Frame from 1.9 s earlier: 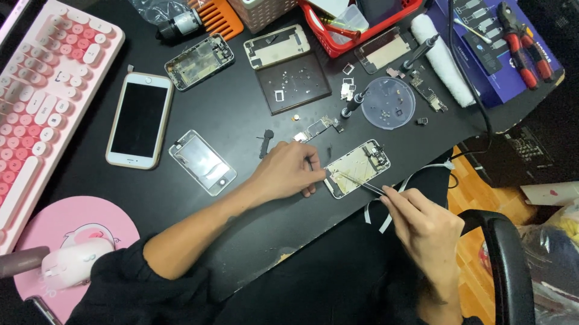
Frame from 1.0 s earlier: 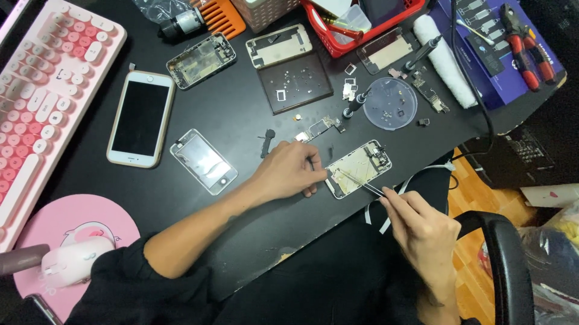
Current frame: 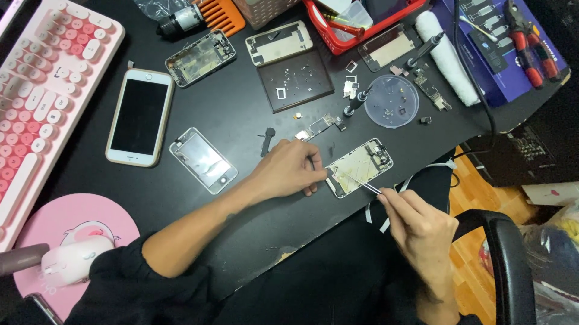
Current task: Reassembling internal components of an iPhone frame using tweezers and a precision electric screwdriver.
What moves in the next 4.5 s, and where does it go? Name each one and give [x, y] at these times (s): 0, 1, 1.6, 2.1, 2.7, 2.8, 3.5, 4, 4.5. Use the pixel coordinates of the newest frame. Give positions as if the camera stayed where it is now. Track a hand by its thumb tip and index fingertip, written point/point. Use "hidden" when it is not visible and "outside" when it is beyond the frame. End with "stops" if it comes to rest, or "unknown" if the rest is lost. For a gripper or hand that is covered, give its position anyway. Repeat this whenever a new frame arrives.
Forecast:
left hand: [323, 176]/[319, 181] [322, 184]/[312, 194] [324, 180]/[318, 184] [312, 168]/[320, 179] [315, 170]/[312, 183] [314, 168]/[309, 185] [302, 165]/[306, 186] [311, 169]/[310, 184] [309, 167]/[309, 183]
right hand: [383, 194]/[383, 192] [382, 193]/[384, 190] [381, 195]/[383, 189] [383, 193]/[386, 189] [383, 195]/[385, 190] [385, 194]/[386, 188] [386, 191]/[388, 186] [385, 194]/[386, 186] [391, 189]/[392, 183]

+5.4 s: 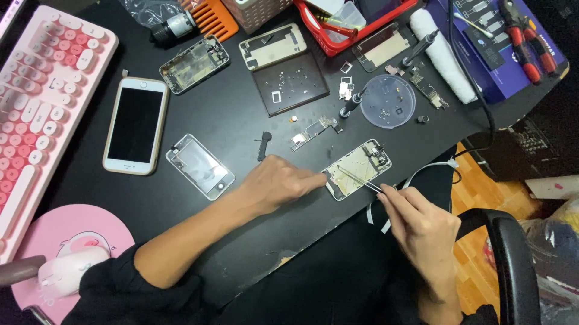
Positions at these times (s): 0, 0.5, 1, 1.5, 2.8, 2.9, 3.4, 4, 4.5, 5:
left hand: [299, 168]/[304, 186] [308, 171]/[306, 187] [306, 170]/[306, 187] [312, 171]/[305, 188] [323, 180]/[321, 172] [326, 181]/[327, 170] [320, 182]/[304, 181] [312, 169]/[301, 182] [304, 161]/[306, 178] [311, 161]/[313, 176]

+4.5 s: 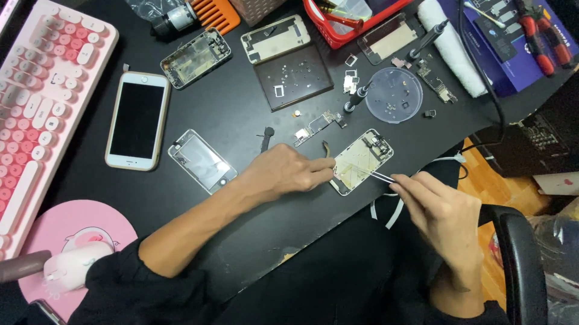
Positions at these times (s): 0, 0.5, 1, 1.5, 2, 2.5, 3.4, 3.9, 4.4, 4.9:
open iPhone frame: [360, 162] [360, 163] [360, 162] [360, 161] [360, 161] [360, 162] [359, 162] [355, 162] [351, 168] [347, 176]
metal tweezers: [384, 178] [373, 179] [372, 182] [373, 181] [372, 182] [372, 182] [404, 161] [391, 160] [391, 175] [383, 195]
left hand: [306, 156]/[309, 174] [314, 156]/[316, 172] [316, 166]/[327, 166] [320, 168]/[329, 167] [316, 166]/[328, 167] [317, 167]/[330, 167] [316, 170]/[326, 171] [323, 174]/[320, 169] [317, 172]/[319, 160] [334, 191]/[327, 139]
right hand: [395, 183]/[395, 177] [383, 185]/[381, 176] [384, 186]/[384, 188] [386, 185]/[384, 187] [384, 185]/[382, 188] [384, 188]/[382, 188] [413, 160]/[409, 169] [399, 162]/[398, 173] [399, 175]/[397, 186] [391, 199]/[388, 200]

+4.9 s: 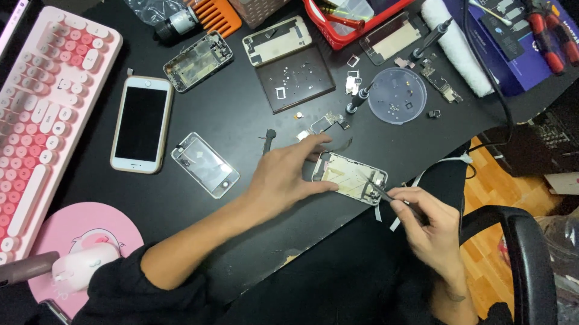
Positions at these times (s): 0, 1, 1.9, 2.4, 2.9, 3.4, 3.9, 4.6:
open iPhone frame: [350, 178] [329, 188] stops
metal tweezers: [387, 197] [429, 219] [443, 171] [415, 150] [412, 151] stops
left hand: [336, 193]/[330, 141] [325, 166]/[340, 142] [331, 168]/[336, 158] stops
right hand: [395, 202]/[392, 202] [429, 248]/[430, 222] [407, 170]/[408, 166] [375, 152]/[374, 150] [370, 155]/[369, 152] stops

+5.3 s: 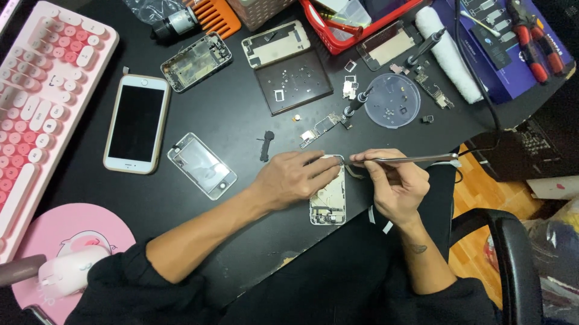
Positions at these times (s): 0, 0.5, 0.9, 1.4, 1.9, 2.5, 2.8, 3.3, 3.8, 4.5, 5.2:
metal tweezers: [403, 160] [403, 162] [403, 162] [407, 161] [402, 166] [403, 165] [426, 159] [499, 82] [520, 47] [533, 55] [533, 55]
silver precision screwdriver: [357, 102] [357, 102] [357, 102] [357, 102] [357, 102] [357, 102] [357, 102] [357, 102] [357, 102] [366, 103] [444, 103]
left hand: [331, 176]/[337, 170] [331, 177]/[338, 170] [331, 177]/[337, 170] [332, 175]/[336, 170] [330, 177]/[335, 171] [330, 177]/[335, 170] [329, 177]/[335, 170] [326, 169]/[336, 168] [321, 168]/[336, 168] [327, 177]/[334, 170] [326, 176]/[333, 171]
right hand: [364, 156]/[365, 157] [365, 156]/[366, 156] [366, 158]/[364, 157] [369, 156]/[369, 155] [364, 157]/[364, 157] [365, 157]/[366, 157] [382, 153]/[379, 153] [519, 102]/[515, 92] [535, 55]/[531, 41] [370, 101]/[375, 93] [436, 99]/[436, 95]

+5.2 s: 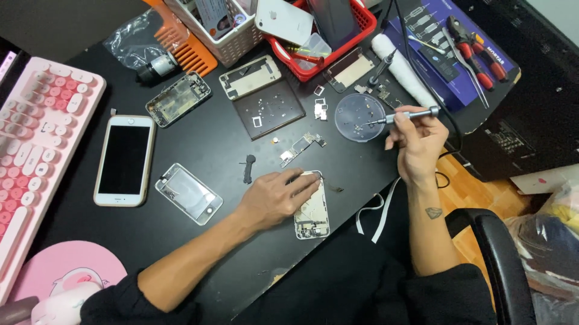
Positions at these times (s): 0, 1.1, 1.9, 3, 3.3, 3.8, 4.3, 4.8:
silver precision screwdriver: [405, 116] [384, 120] [366, 149] [353, 163] stops
left hand: [307, 192]/[313, 186] [306, 192]/[313, 186] [315, 194]/[316, 186] [310, 186]/[295, 198] stops
right hand: [397, 113]/[397, 109] [369, 120]/[373, 113] [361, 146]/[357, 144] [345, 162]/[343, 161] [345, 162]/[343, 161] [346, 163]/[343, 160] [343, 166]/[342, 161] [337, 169]/[342, 150]

